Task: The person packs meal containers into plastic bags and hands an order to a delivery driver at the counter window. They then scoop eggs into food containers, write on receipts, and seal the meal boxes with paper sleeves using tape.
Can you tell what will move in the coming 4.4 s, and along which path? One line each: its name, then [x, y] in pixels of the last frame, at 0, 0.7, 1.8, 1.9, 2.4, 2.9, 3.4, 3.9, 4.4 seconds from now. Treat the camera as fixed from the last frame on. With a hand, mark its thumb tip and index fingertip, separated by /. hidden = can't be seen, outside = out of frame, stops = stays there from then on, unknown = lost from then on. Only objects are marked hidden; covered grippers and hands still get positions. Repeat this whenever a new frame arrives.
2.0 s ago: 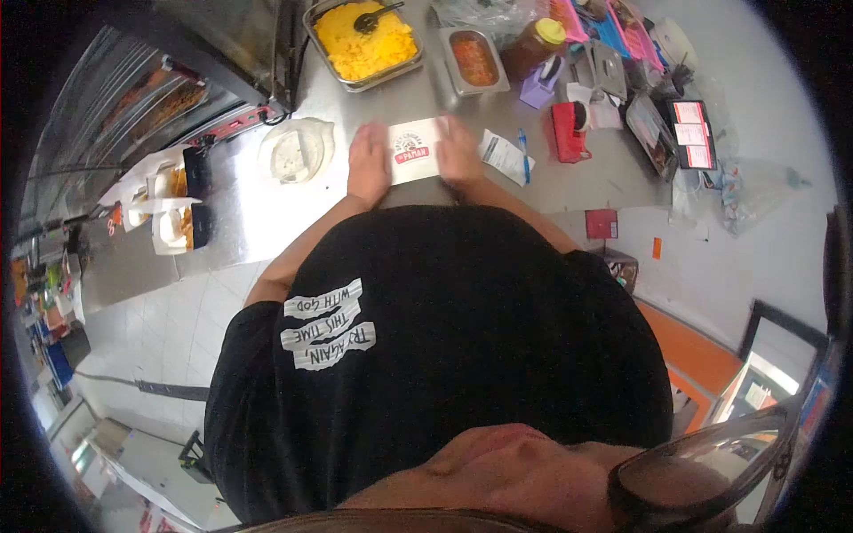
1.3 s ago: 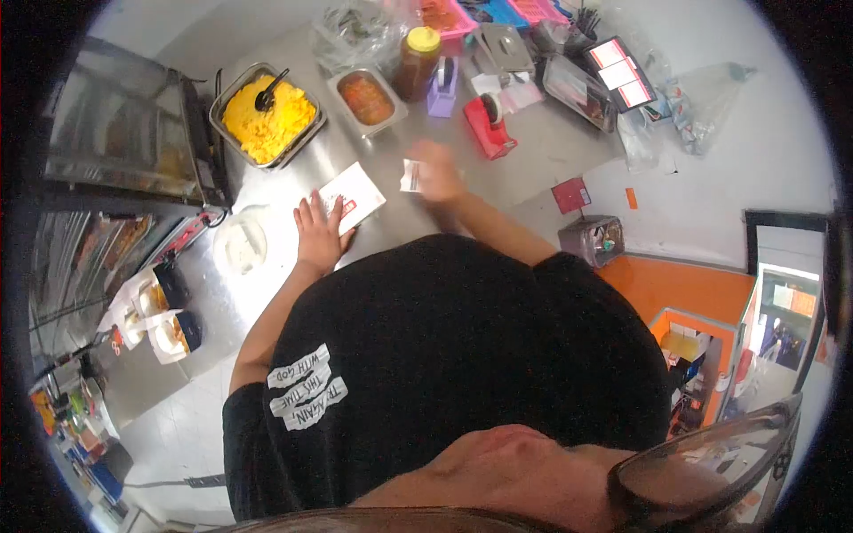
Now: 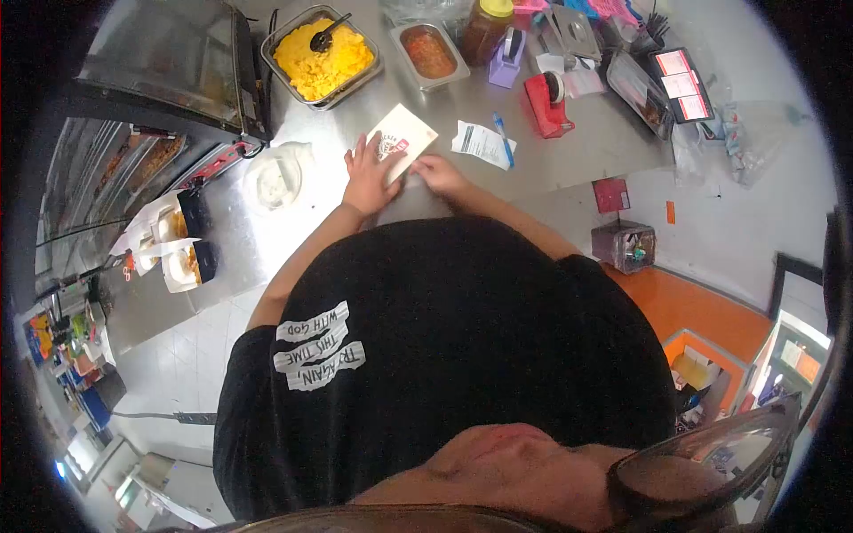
white and red meal box: [400, 141] [387, 143] [391, 141] [390, 142] [381, 149] [389, 143] stops
short white order slip: [482, 144] [482, 144] [373, 154] [375, 154] [375, 151] stops
left hand: [398, 181]/[403, 152] [490, 164]/[491, 154] [370, 167]/[358, 141] [368, 170]/[358, 142] [368, 174]/[345, 145] [365, 173]/[356, 167] [501, 161]/[505, 148] [572, 151]/[570, 140] [543, 163]/[539, 151]
right hand: [408, 166]/[412, 170] [563, 114]/[554, 117] [551, 150]/[554, 150] [502, 157]/[505, 156] [379, 147]/[386, 137] [443, 139]/[458, 139] [706, 163]/[703, 163] [692, 154]/[692, 157] [697, 161]/[697, 163]

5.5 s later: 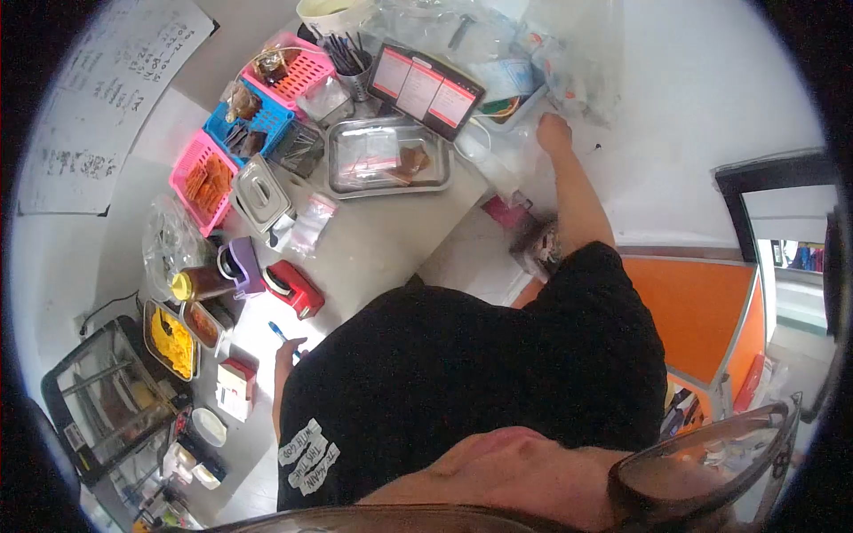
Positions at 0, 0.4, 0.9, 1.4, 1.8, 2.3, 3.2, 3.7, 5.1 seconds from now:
clear plastic bag: [517, 157] [515, 150] [387, 239] [366, 274] [365, 284] [357, 288] [362, 297] [316, 283] [317, 366]
left hand: [305, 352]/[302, 341] [331, 313]/[328, 282] [328, 255]/[338, 249] [321, 283]/[330, 285] [325, 307]/[333, 305] [310, 309]/[313, 318] [322, 321]/[321, 333] [306, 309]/[317, 303] [222, 409]/[220, 402]
right hand: [541, 119]/[543, 120] [561, 104]/[525, 95] [426, 199]/[423, 192] [398, 144]/[408, 135] [405, 125]/[416, 109] [392, 127]/[404, 115] [387, 117]/[394, 104] [315, 334]/[327, 325] [343, 429]/[353, 418]

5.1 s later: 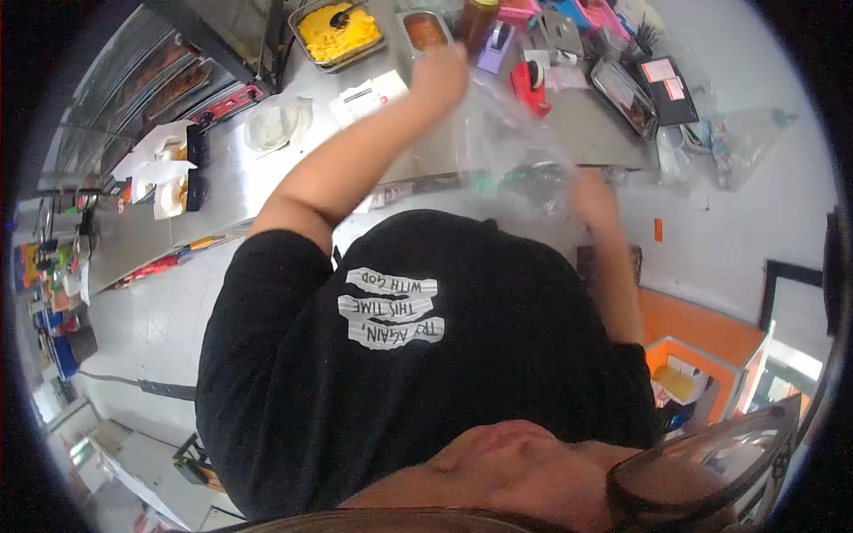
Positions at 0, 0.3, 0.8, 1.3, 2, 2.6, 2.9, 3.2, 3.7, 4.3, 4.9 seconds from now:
white and red meal box: [372, 101] [372, 101] [372, 101] [368, 107] [348, 135] [362, 124] [378, 125] stops
short white order slip: [357, 103] [357, 103] [357, 103] [365, 107] [355, 135] [364, 126] stops
clear plastic bag: [513, 147] [527, 164] [511, 180] [413, 156] [362, 141] [376, 135] [380, 121] [377, 103] [395, 111] [395, 111] [381, 114]
left hand: [463, 61]/[456, 59] [471, 186]/[476, 184] [447, 209]/[441, 217] [345, 157]/[341, 142] [286, 143]/[284, 97] [305, 142]/[315, 107] [278, 116]/[297, 84] [284, 89]/[308, 76] [313, 97]/[324, 90] [317, 107]/[316, 75] [290, 127]/[295, 86]
right hand: [572, 182]/[578, 185] [634, 254]/[635, 253] [599, 179]/[590, 180] [388, 102]/[372, 75] [349, 145]/[322, 102] [362, 135]/[337, 97] [437, 70]/[445, 72] [581, 52]/[579, 55] [618, 39]/[623, 45] outside [463, 87]/[469, 75]

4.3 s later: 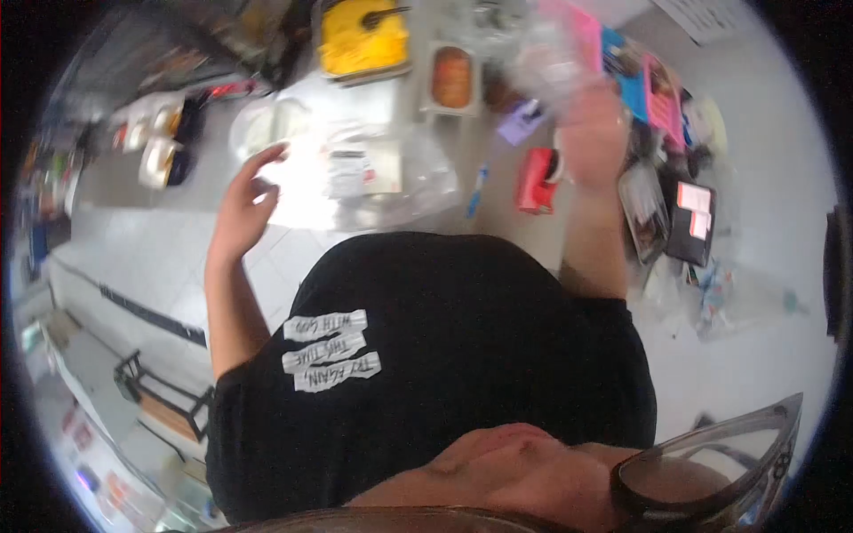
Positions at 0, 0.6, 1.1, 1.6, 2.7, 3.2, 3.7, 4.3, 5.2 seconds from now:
white and red meal box: [365, 165] [365, 165] [365, 165] [409, 215] [381, 185] [384, 189] [390, 185] [386, 185] [367, 197]
clear plastic bag: [380, 173] [362, 170] [310, 189] [378, 189] [403, 181] [419, 182] [395, 189] [379, 199] [390, 187]
left hand: [273, 195]/[279, 150] [240, 219]/[254, 162] [232, 110]/[260, 91] [335, 278]/[370, 267] [404, 183]/[394, 170] [434, 189]/[418, 169] [391, 183]/[399, 182] [380, 183]/[388, 184] [391, 182]/[391, 182]
right hand: [560, 107]/[554, 84] [453, 184]/[466, 170] [249, 199]/[243, 163] [326, 110]/[329, 104] [640, 143]/[638, 143] [632, 136]/[634, 136] [512, 136]/[508, 133] [397, 196]/[399, 189] [394, 189]/[396, 186]

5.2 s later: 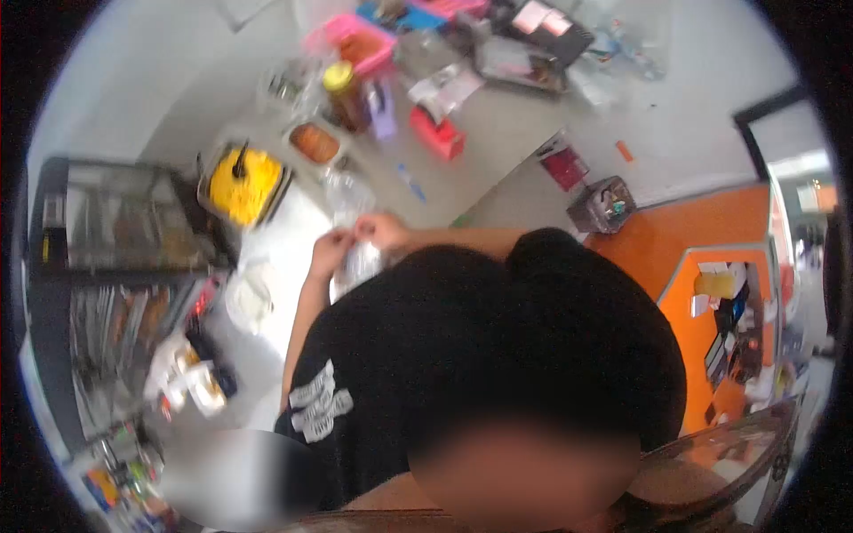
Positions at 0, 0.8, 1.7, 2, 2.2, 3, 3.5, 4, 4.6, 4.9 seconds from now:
white and red meal box: [357, 266] [356, 273] [340, 261] [334, 257] stops
long printed receipt: hidden hidden [775, 320] [773, 269] [637, 244] [340, 339] [328, 304] [319, 284] [319, 289] [323, 280]
left hand: [351, 235]/[353, 236] [351, 243]/[346, 241] [471, 246]/[466, 224] [618, 275]/[616, 255] [609, 240]/[599, 240] [339, 340]/[336, 335] [328, 306]/[328, 300] [317, 287]/[315, 276] [318, 292]/[317, 281] [324, 282]/[323, 269]
right hand: [356, 236]/[357, 234] [354, 242]/[354, 240] [742, 304]/[740, 300] [756, 273]/[767, 273] [638, 267]/[637, 254] [455, 138]/[452, 140] [452, 130]/[459, 131] [461, 147]/[467, 150] [467, 150]/[473, 153] [444, 144]/[444, 144]

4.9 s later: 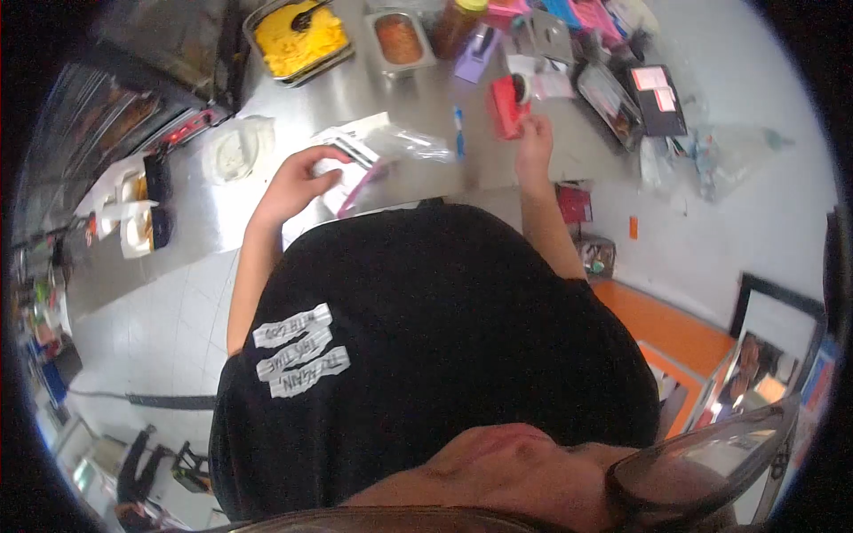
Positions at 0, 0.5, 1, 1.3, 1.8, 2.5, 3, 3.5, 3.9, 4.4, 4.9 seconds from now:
white and red meal box: [357, 149] [357, 149] [357, 149] [357, 149] [345, 142] [431, 256] [491, 458] [515, 416] [552, 408] stops
clear plastic bag: [389, 147] [389, 147] [389, 147] [389, 147] [365, 135] [463, 269] [516, 468] [515, 426] [544, 422] stops
long printed receipt: [345, 175] [334, 160] [338, 167] [342, 165] [349, 146] [402, 241] [477, 450] [520, 410] [558, 403] stops
long printed receipt: [625, 476] [625, 476] [625, 476] [625, 476] [625, 476] [625, 476] [625, 476] [625, 476] [625, 476] [615, 462] [625, 433]
left hand: [339, 176]/[346, 163] [326, 180]/[316, 176] [346, 185]/[350, 192] [345, 184]/[350, 189] [328, 157]/[323, 164] [376, 230]/[391, 237] [481, 427]/[477, 423] [518, 404]/[511, 398] [556, 376]/[548, 367] [573, 404]/[583, 387] [564, 425]/[581, 413]
right hand: [522, 123]/[522, 123] [344, 121]/[350, 118] [316, 137]/[323, 138] [357, 202]/[362, 212] [372, 170]/[377, 173] [406, 285]/[412, 273] [502, 475]/[504, 459] [512, 424]/[509, 417] [531, 446]/[530, 435] [608, 515]/[611, 515] [635, 493]/[637, 495]

